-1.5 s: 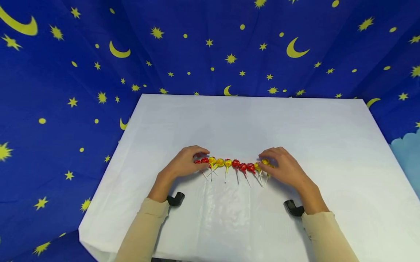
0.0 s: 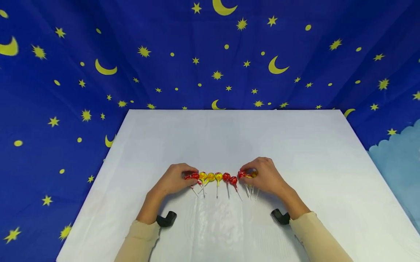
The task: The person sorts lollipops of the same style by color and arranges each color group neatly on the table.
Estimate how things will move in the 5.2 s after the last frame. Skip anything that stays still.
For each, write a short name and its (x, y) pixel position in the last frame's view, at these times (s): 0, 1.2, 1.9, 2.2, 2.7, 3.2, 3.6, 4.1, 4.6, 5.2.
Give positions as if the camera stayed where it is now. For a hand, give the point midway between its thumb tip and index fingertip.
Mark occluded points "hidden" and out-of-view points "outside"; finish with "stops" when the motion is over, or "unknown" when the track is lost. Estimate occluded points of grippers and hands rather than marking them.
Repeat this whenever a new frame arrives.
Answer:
red lollipop: (241, 175) (241, 152) (239, 137) (240, 133) (240, 130) stops
right hand: (239, 177) (238, 153) (237, 139) (237, 134) (238, 130) (238, 127) (237, 127) (237, 127) (239, 127) (239, 133)

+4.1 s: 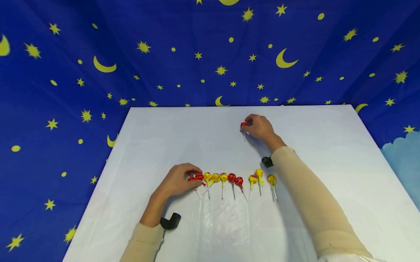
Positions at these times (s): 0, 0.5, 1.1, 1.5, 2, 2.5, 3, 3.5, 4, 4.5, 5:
red lollipop: (199, 177) (199, 177) (199, 177) (199, 177) (199, 177) (199, 177) (199, 177) (199, 177) (198, 176) (196, 172) (192, 166)
left hand: (199, 179) (200, 178) (200, 178) (200, 177) (200, 178) (199, 179) (200, 179) (200, 178) (198, 177) (196, 174) (192, 169)
right hand: (242, 125) (244, 125) (244, 131) (246, 140) (240, 156) (238, 172) (238, 180) stops

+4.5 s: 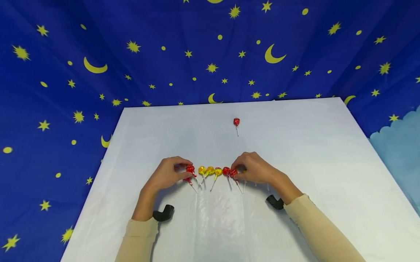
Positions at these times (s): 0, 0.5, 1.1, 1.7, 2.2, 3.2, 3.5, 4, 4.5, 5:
red lollipop: (190, 169) (186, 163) (196, 156) (206, 145) (212, 141) (222, 131) (224, 128) (225, 125) (226, 124) (229, 122)
left hand: (190, 171) (186, 165) (195, 159) (205, 147) (212, 142) (221, 132) (223, 129) (225, 127) (225, 124) (228, 123)

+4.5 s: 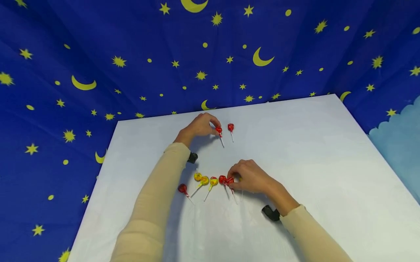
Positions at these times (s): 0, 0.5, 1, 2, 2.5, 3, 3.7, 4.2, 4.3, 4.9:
left hand: (218, 130) (221, 128) (223, 128) (220, 126) (218, 126) (211, 137) (191, 159) (185, 175) (184, 177) (181, 184)

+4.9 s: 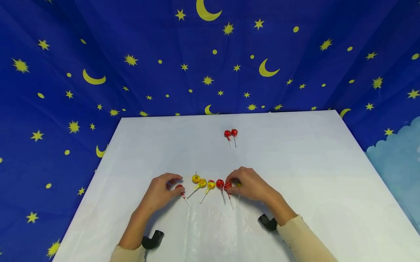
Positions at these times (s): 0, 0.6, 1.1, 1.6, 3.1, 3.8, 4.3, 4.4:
red lollipop: (228, 186) (228, 186) (228, 185) (233, 174) (243, 140) (241, 132) stops
right hand: (225, 188) (225, 188) (225, 187) (230, 175) (240, 140) (240, 133) stops

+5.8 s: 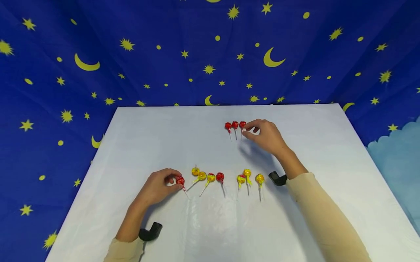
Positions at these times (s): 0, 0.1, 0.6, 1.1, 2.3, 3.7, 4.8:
red lollipop: (180, 180) (180, 181) (180, 181) (180, 182) (180, 182) (185, 160) (215, 143)
left hand: (180, 182) (179, 183) (179, 183) (179, 184) (179, 183) (185, 162) (215, 144)
right hand: (242, 131) (240, 136) (224, 169) (216, 176) (218, 181) stops

